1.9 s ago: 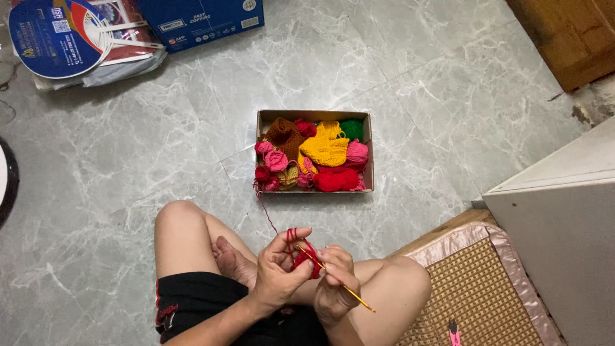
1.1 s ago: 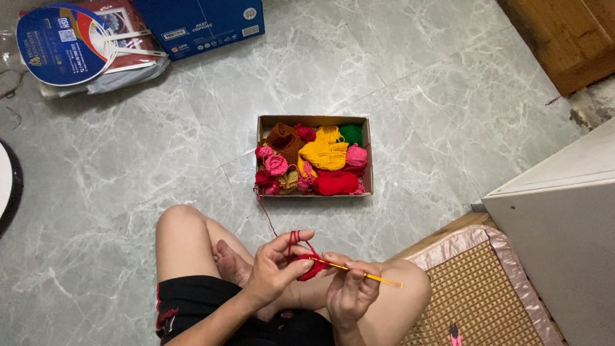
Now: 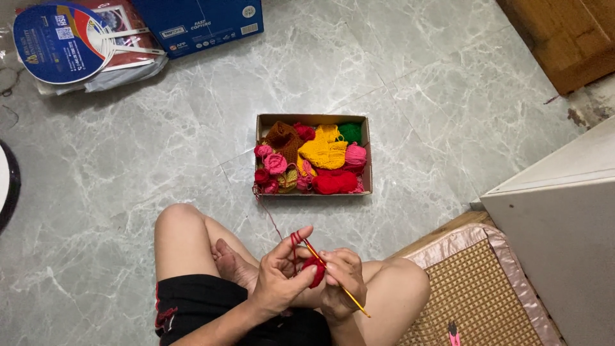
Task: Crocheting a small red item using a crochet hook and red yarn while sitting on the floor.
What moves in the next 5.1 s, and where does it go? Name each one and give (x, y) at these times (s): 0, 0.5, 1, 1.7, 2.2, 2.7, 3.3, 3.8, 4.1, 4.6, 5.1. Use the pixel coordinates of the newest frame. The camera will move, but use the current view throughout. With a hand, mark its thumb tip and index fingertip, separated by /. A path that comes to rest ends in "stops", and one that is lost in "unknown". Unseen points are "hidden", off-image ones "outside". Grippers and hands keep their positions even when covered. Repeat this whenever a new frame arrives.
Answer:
gold crochet hook: (336, 277) (346, 272) (357, 281) (352, 267) (380, 265) (364, 244) (350, 243) (329, 256) (342, 264) (348, 265) (351, 247)
small red crochet piece: (314, 271) (315, 263) (301, 259) (320, 263) (372, 288) (353, 263) (325, 253) (309, 253) (300, 252) (286, 249) (325, 254)
left hand: (315, 272)/(310, 230) (314, 265)/(309, 215) (298, 260)/(306, 221) (315, 271)/(314, 226) (275, 233)/(272, 238) (285, 241)/(280, 250) (308, 254)/(305, 195) (315, 254)/(290, 201) (302, 252)/(306, 206) (286, 250)/(306, 219) (302, 251)/(313, 239)
right hand: (327, 278)/(328, 269) (342, 275)/(336, 261) (353, 283)/(348, 272) (350, 271)/(343, 258) (397, 260)/(385, 260) (376, 245)/(365, 243) (357, 246)/(349, 238) (320, 253)/(322, 250) (335, 268)/(334, 256) (351, 268)/(344, 261) (359, 251)/(353, 242)

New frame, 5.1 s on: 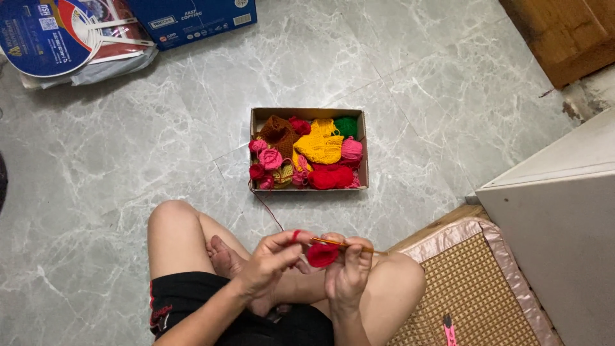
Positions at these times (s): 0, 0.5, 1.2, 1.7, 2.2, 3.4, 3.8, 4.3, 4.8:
gold crochet hook: (348, 246) (335, 234) (336, 243) (337, 247) (343, 248) (341, 248) (345, 250) (344, 248) (340, 254)
small red crochet piece: (322, 254) (325, 249) (317, 247) (313, 250) (321, 253) (319, 254) (323, 256) (309, 248) (307, 254)
left hand: (299, 251)/(310, 239) (314, 259)/(292, 208) (319, 259)/(303, 218) (313, 259)/(304, 228) (315, 256)/(311, 230) (314, 272)/(314, 240) (311, 271)/(312, 227) (308, 257)/(304, 223) (309, 265)/(296, 219)
right hand: (356, 250)/(350, 241) (346, 241)/(342, 234) (334, 244)/(331, 237) (328, 245)/(331, 236) (335, 244)/(337, 237) (333, 245)/(335, 239) (339, 247)/(341, 239) (340, 250)/(339, 241) (335, 255)/(334, 248)

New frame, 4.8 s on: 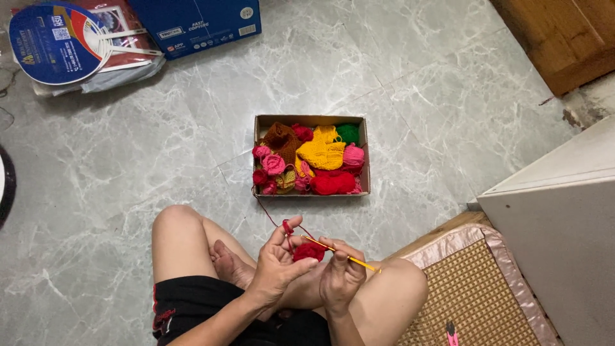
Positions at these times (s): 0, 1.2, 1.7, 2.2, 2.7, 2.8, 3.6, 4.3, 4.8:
gold crochet hook: (342, 255) (352, 251) (331, 270) (355, 256) (342, 255) (340, 254) (342, 257) (356, 263) (359, 270)
small red crochet piece: (309, 254) (307, 256) (302, 252) (335, 259) (325, 268) (326, 269) (313, 258) (306, 263) (308, 267)
left hand: (312, 265)/(299, 219) (308, 260)/(299, 216) (307, 259)/(268, 212) (291, 243)/(290, 248) (298, 231)/(294, 231) (294, 242)/(295, 244) (313, 262)/(308, 222) (309, 268)/(309, 230) (310, 270)/(311, 235)
right hand: (338, 255)/(336, 248) (358, 255)/(349, 248) (316, 265)/(320, 258) (354, 262)/(354, 251) (348, 258)/(340, 250) (346, 258)/(340, 250) (343, 264)/(338, 253) (362, 267)/(349, 260) (354, 272)/(348, 263)

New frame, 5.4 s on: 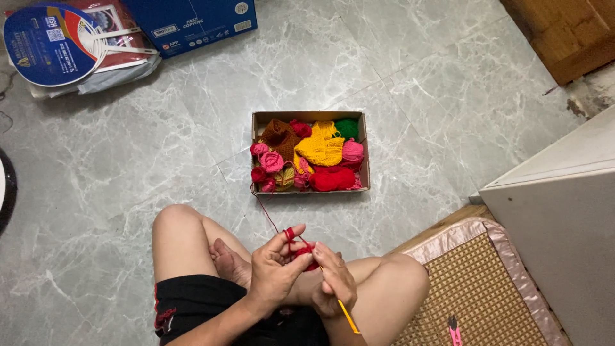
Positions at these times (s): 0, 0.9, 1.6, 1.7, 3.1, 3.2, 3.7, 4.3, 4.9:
gold crochet hook: (333, 289) (338, 275) (335, 270) (335, 271) (332, 266) (340, 269) (345, 264) (347, 271) (343, 263)
small red crochet piece: (307, 257) (305, 260) (309, 268) (310, 269) (299, 264) (293, 262) (287, 258) (286, 259) (296, 260)
left hand: (309, 258)/(303, 227) (307, 265)/(297, 223) (311, 274)/(305, 229) (312, 275)/(306, 230) (301, 265)/(286, 205) (298, 263)/(287, 204) (295, 260)/(295, 212) (289, 260)/(302, 221) (302, 264)/(304, 213)
right hand: (322, 286)/(328, 274) (337, 280)/(327, 269) (328, 273)/(325, 264) (330, 273)/(326, 266) (327, 272)/(323, 262) (337, 275)/(329, 264) (347, 269)/(339, 260) (340, 274)/(331, 262) (341, 269)/(332, 259)

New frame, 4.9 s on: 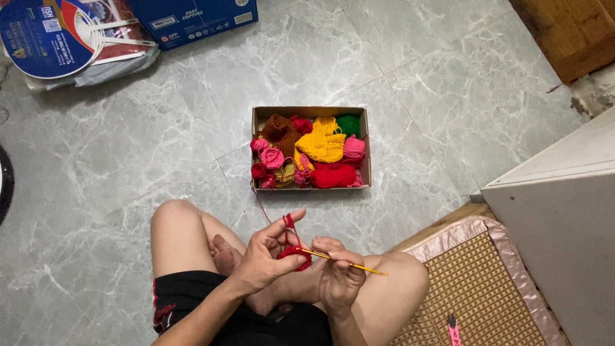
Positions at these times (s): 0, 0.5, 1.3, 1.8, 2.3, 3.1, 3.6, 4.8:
gold crochet hook: (342, 261) (332, 252) (383, 251) (341, 228) (349, 230) (358, 228) (350, 225) (347, 249)
small red crochet piece: (295, 258) (306, 267) (362, 273) (332, 248) (338, 252) (346, 249) (339, 246) (311, 247)
left hand: (301, 262)/(303, 211) (308, 271)/(316, 230) (142, 189)/(146, 177) outside outside (279, 238)/(284, 254) (278, 253)/(266, 262) (313, 249)/(279, 194)
right hand: (340, 267)/(332, 257) (335, 256)/(322, 250) (392, 251)/(390, 249) (346, 228)/(337, 227) (354, 229)/(345, 230) (365, 226)/(355, 227) (357, 222)/(348, 222) (342, 251)/(337, 242)

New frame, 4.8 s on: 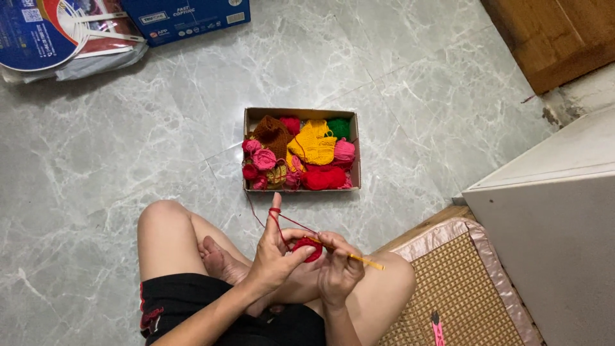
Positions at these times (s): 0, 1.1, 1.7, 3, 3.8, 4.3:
gold crochet hook: (344, 252) (346, 259) (352, 267) (321, 275) (328, 275) (349, 280)
small red crochet piece: (307, 250) (297, 258) (302, 262) (303, 258) (305, 267) (295, 265)
left hand: (309, 251)/(275, 196) (299, 262)/(284, 206) (298, 269)/(295, 227) (306, 263)/(267, 212) (302, 266)/(274, 205) (295, 264)/(276, 197)
right hand: (339, 254)/(333, 245) (350, 263)/(338, 257) (349, 270)/(340, 263) (309, 271)/(311, 264) (320, 279)/(315, 268) (340, 279)/(336, 271)

